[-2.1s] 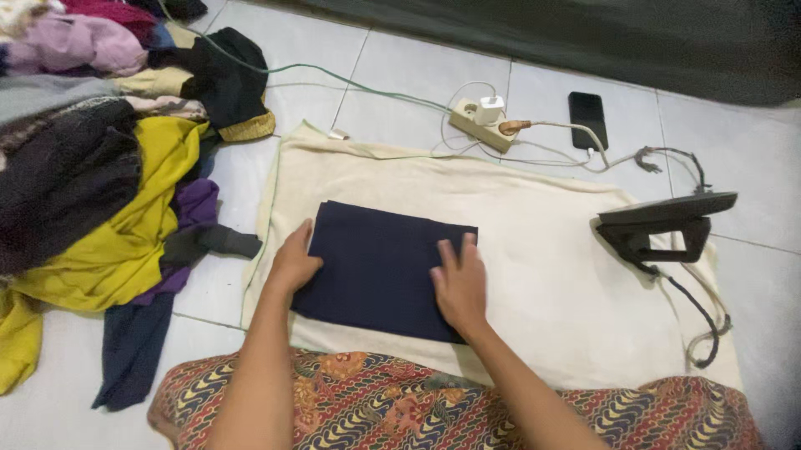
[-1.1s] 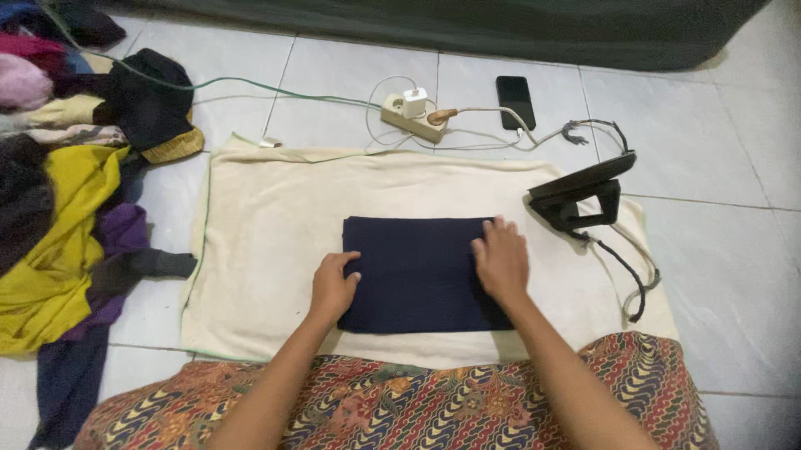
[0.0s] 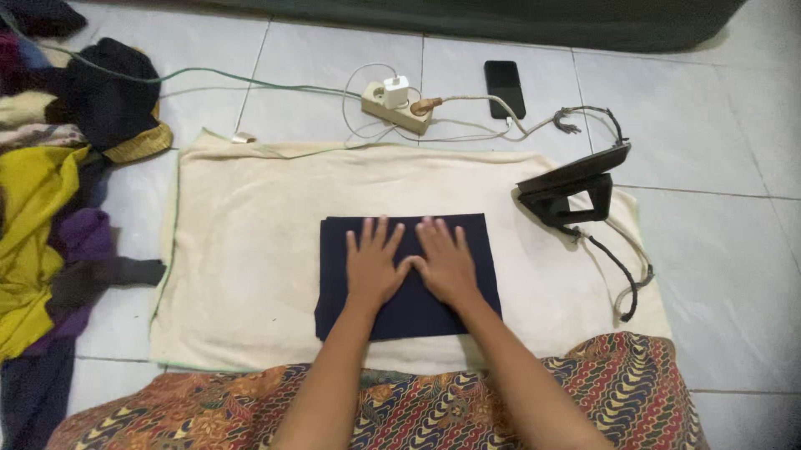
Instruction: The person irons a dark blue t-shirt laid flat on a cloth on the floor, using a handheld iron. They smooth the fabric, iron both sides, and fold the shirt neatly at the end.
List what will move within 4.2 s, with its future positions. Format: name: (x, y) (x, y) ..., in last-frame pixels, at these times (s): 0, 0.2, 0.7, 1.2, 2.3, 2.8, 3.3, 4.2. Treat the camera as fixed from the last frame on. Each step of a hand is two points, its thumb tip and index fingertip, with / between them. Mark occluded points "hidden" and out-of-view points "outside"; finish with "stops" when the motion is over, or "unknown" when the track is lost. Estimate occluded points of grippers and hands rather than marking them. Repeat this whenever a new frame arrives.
black clothes iron: (572, 190) (572, 190) (572, 190) (553, 173) (470, 263) (476, 283) (435, 272) (370, 239)
left hand: (408, 258)/(397, 223) (379, 253)/(358, 220) (377, 253)/(356, 220) (417, 266)/(404, 229) (441, 261)/(432, 233) (405, 251)/(390, 222) (333, 284)/(306, 258) (338, 273)/(325, 280)
right hand: (417, 256)/(426, 224) (487, 242)/(498, 225) (484, 251)/(487, 255) (566, 185)/(578, 188) (474, 231)/(493, 234) (474, 254)/(494, 259) (429, 261)/(451, 248) (355, 233)/(387, 220)

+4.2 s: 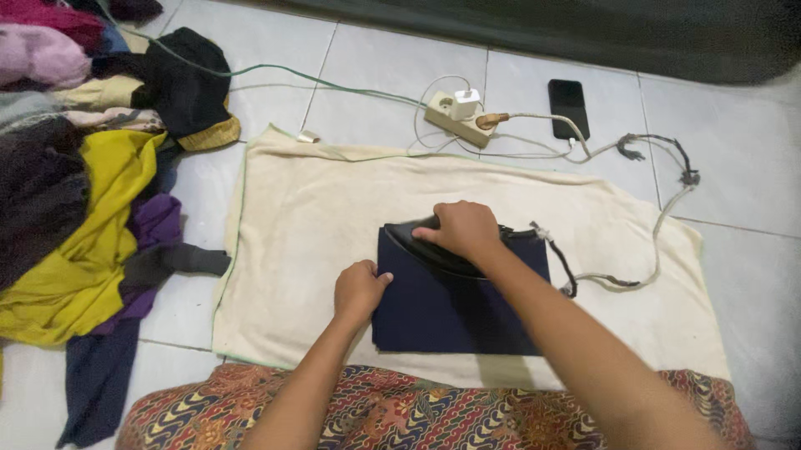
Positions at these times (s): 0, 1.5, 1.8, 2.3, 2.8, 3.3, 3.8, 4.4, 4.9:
black clothes iron: (441, 247) (483, 327) (536, 304) (474, 326) (481, 296) (541, 290) (536, 294) (453, 253) (540, 269)
left hand: (391, 277)/(377, 283) (396, 277)/(397, 246) (407, 285)/(404, 251) (398, 272)/(396, 245) (395, 277)/(386, 245) (471, 262)/(462, 228) (457, 254)/(442, 222) (377, 246)/(348, 219) (399, 261)/(390, 230)
right hand: (414, 238)/(445, 227) (456, 335)/(490, 323) (510, 293)/(544, 290) (447, 338)/(475, 316) (454, 292)/(489, 282) (537, 252)/(564, 257) (522, 266)/(550, 270) (423, 248)/(447, 229) (519, 244)/(549, 245)

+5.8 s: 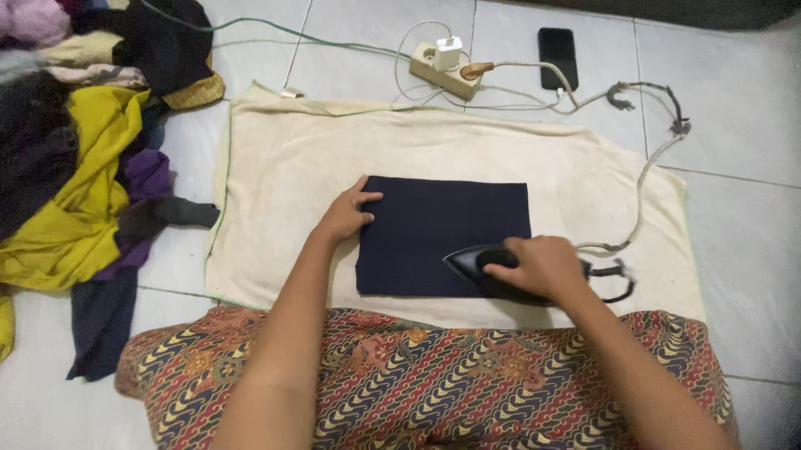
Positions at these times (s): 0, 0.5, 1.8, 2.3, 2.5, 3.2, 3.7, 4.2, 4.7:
folded dark blue t-shirt: (446, 236) (446, 236) (446, 236) (446, 236) (446, 236) (446, 236) (444, 238) (431, 222) (454, 166)
black clothes iron: (503, 273) (424, 254) (462, 259) (487, 268) (552, 259) (632, 171) stops
left hand: (370, 220)/(382, 195) (360, 214)/(372, 187) (370, 214)/(379, 189) (374, 207)/(379, 185) (422, 220)/(408, 187) (437, 227)/(422, 193) (449, 192)/(432, 221) (362, 183)/(399, 183) (390, 164)/(426, 159)
right hand: (486, 272)/(511, 258) (403, 257)/(428, 236) (448, 263)/(471, 245) (465, 264)/(498, 256) (530, 244)/(560, 237) (627, 191)/(620, 194) (503, 231)/(515, 233) (467, 243)/(467, 211) (470, 194)/(458, 160)

